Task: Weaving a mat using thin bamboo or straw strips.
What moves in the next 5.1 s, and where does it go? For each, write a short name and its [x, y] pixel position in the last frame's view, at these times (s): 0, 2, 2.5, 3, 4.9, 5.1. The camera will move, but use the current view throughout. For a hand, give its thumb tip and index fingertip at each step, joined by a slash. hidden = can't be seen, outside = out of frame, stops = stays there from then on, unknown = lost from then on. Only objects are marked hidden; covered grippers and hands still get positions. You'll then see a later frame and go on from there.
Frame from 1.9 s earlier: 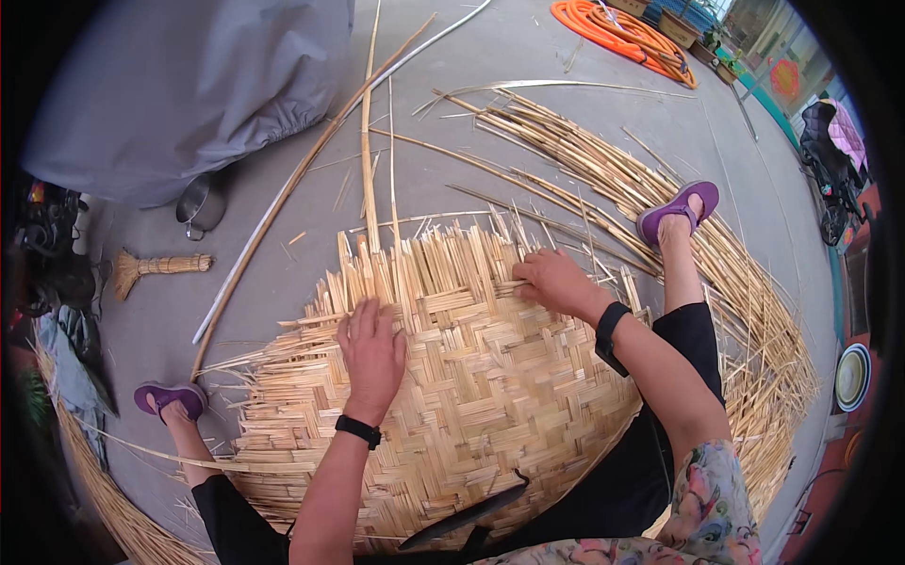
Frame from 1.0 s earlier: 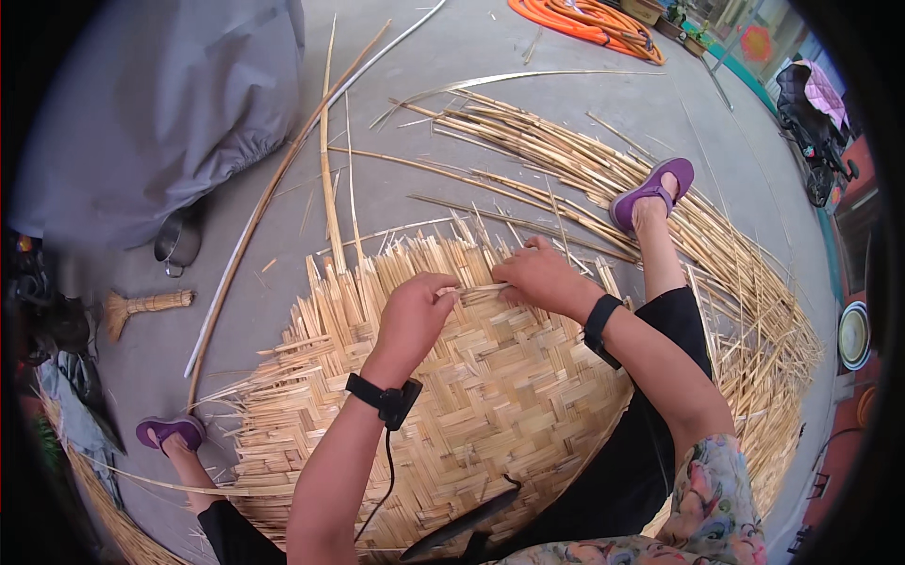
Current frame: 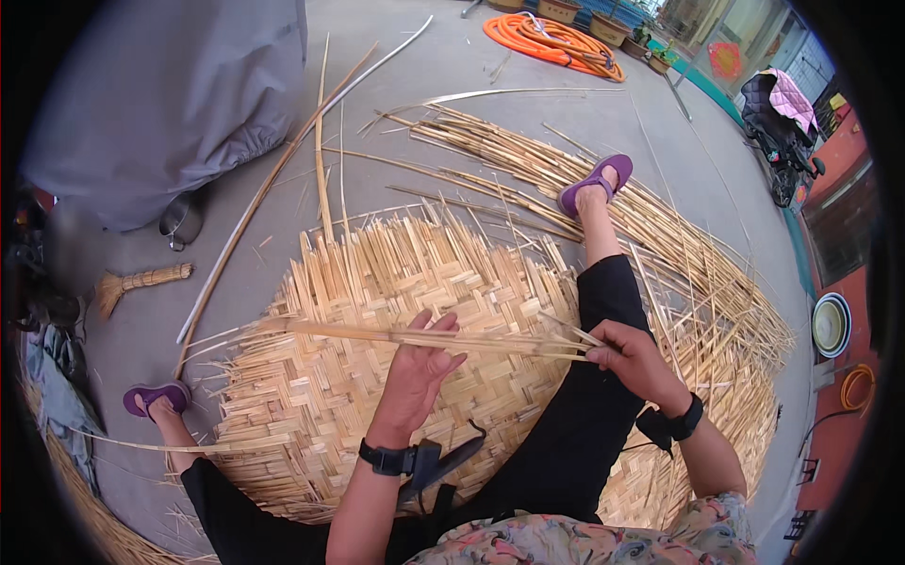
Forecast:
dark-bladed knife: [447, 463] [447, 463] [447, 463] [447, 463] [475, 452] [444, 476]
short flat bamboo strip: [424, 338] [702, 419] stops
left hand: [439, 349]/[427, 316] [360, 425]/[354, 405] [379, 429]/[377, 414] [381, 439]/[383, 426] [470, 469]/[464, 451] [485, 473]/[480, 460]
right hand: [594, 348]/[598, 344] [697, 395]/[704, 382] [687, 388]/[694, 389] [692, 378]/[694, 377] [603, 428]/[601, 418] [600, 429]/[598, 420]

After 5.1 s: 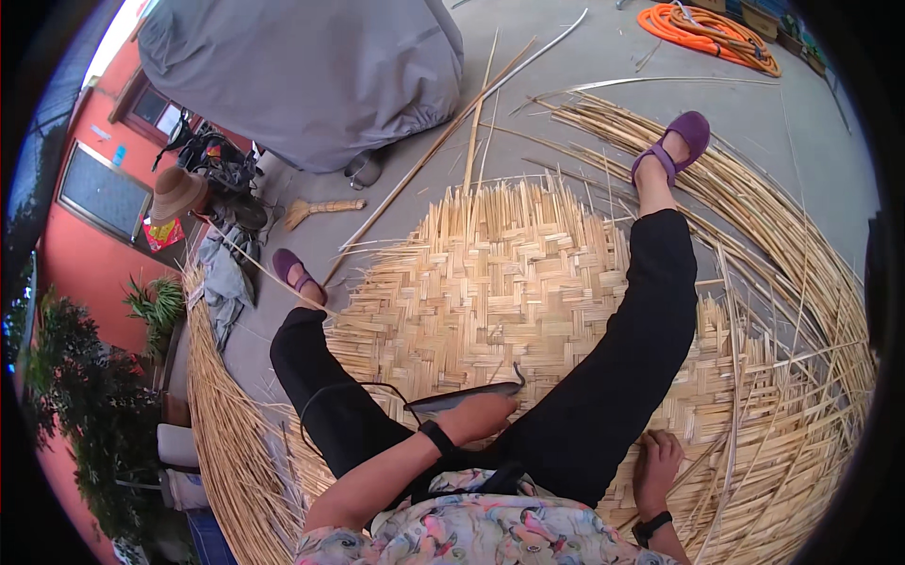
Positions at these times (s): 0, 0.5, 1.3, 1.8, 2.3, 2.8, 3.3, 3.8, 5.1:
dark-bladed knife: [464, 395] [489, 388] [489, 388] hidden hidden hidden hidden hidden hidden
left hand: [507, 423]/[513, 411] [548, 342]/[542, 346] [555, 331]/[571, 318] [543, 351]/[561, 334] [517, 301]/[538, 298] [349, 251]/[352, 252] [333, 298]/[340, 299] [194, 228]/[198, 218] [341, 419]/[344, 409]
right hand: [647, 452]/[648, 439] [642, 457]/[644, 443] [664, 449]/[674, 438] [678, 440]/[696, 440] [683, 433]/[701, 432] [522, 537]/[521, 537] [671, 252]/[672, 256] [647, 141]/[655, 144] [660, 156]/[675, 160]

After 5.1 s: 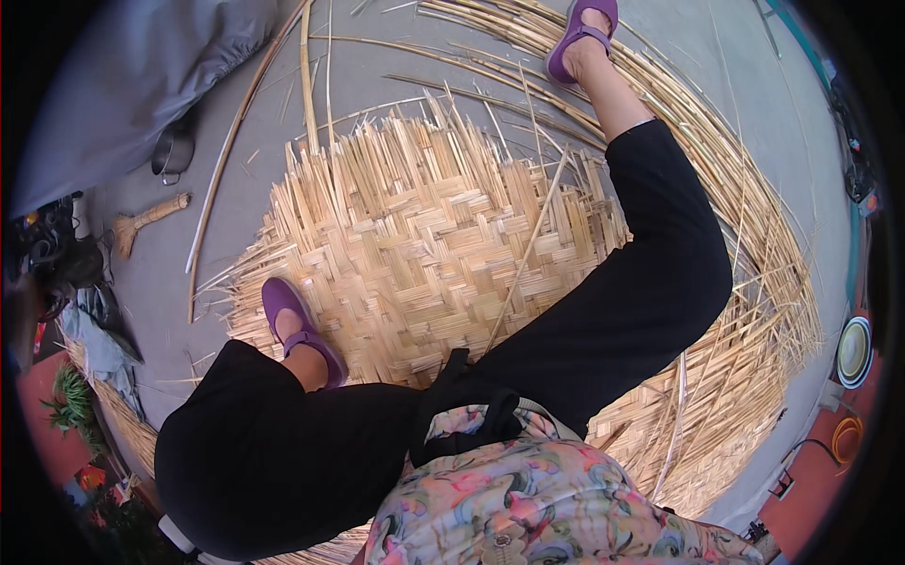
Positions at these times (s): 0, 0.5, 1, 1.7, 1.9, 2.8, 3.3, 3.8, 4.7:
left hand: [326, 495]/[318, 480] [363, 513]/[349, 500] [373, 475]/[360, 460] [452, 432]/[455, 423] [466, 422]/[470, 423] [460, 386]/[467, 414] [467, 443]/[464, 411] [470, 449]/[478, 391] [456, 398]/[507, 365]
right hand: [560, 50]/[581, 56] [560, 48]/[583, 52] [583, 426]/[597, 412] [501, 411]/[514, 394] [494, 398]/[515, 372] [493, 423]/[492, 392] [488, 447]/[476, 432] [498, 426]/[497, 416] [507, 422]/[490, 389]

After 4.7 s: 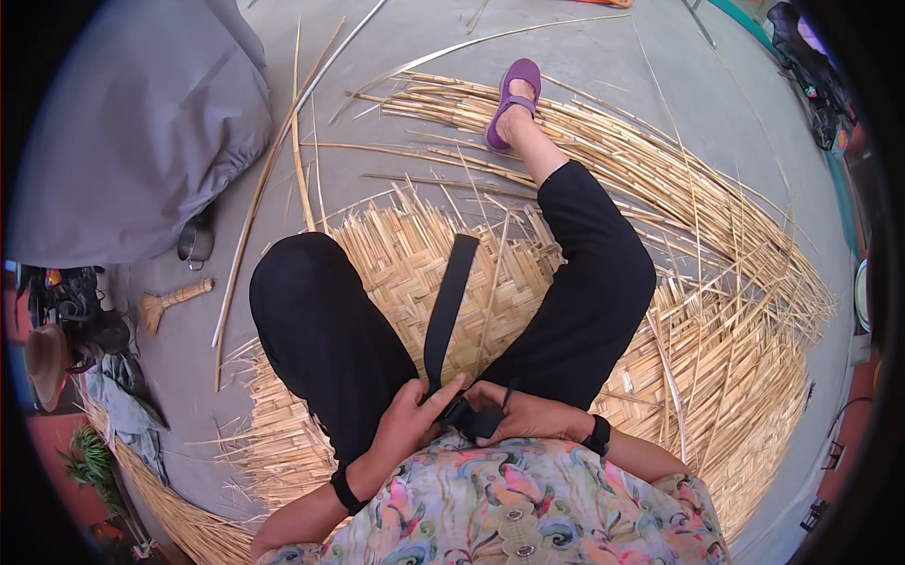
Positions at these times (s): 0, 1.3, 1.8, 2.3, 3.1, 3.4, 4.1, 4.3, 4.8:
left hand: [437, 422]/[468, 385] [448, 429]/[456, 414] [466, 448]/[445, 416] [468, 411]/[450, 381] [461, 410]/[469, 385] [466, 422]/[483, 386] [434, 428]/[432, 404] [422, 433]/[414, 407] [387, 443]/[387, 422]
right hand: [473, 431]/[460, 410] [470, 436]/[451, 403] [479, 427]/[474, 423] [494, 375]/[505, 334] [584, 294]/[575, 297] [545, 252]/[544, 250] [382, 237]/[381, 235] [379, 244]/[375, 239] [302, 274]/[308, 284]

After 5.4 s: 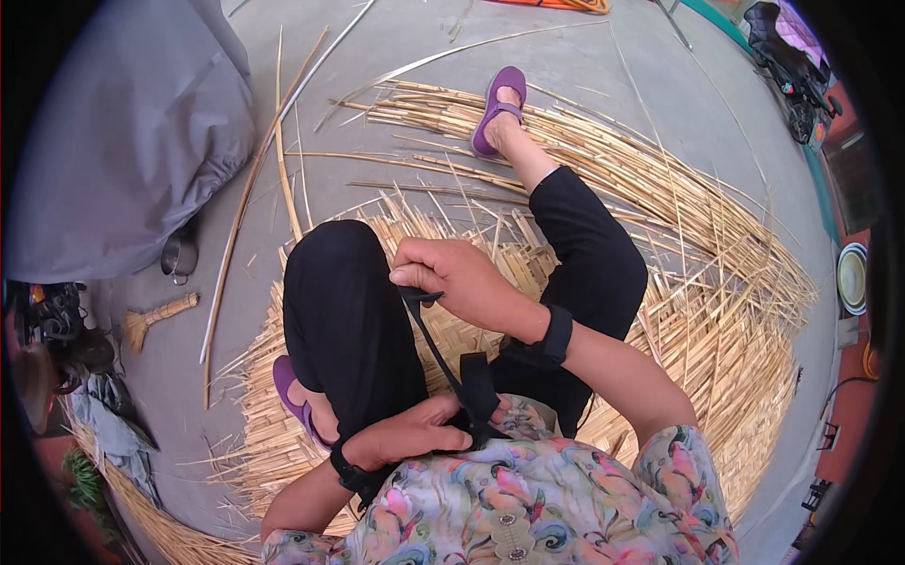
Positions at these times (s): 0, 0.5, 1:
left hand: [487, 421]/[507, 414] [476, 409]/[491, 394] [481, 410]/[491, 394]
right hand: [390, 281]/[403, 276] [496, 377]/[487, 372] [497, 440]/[496, 422]

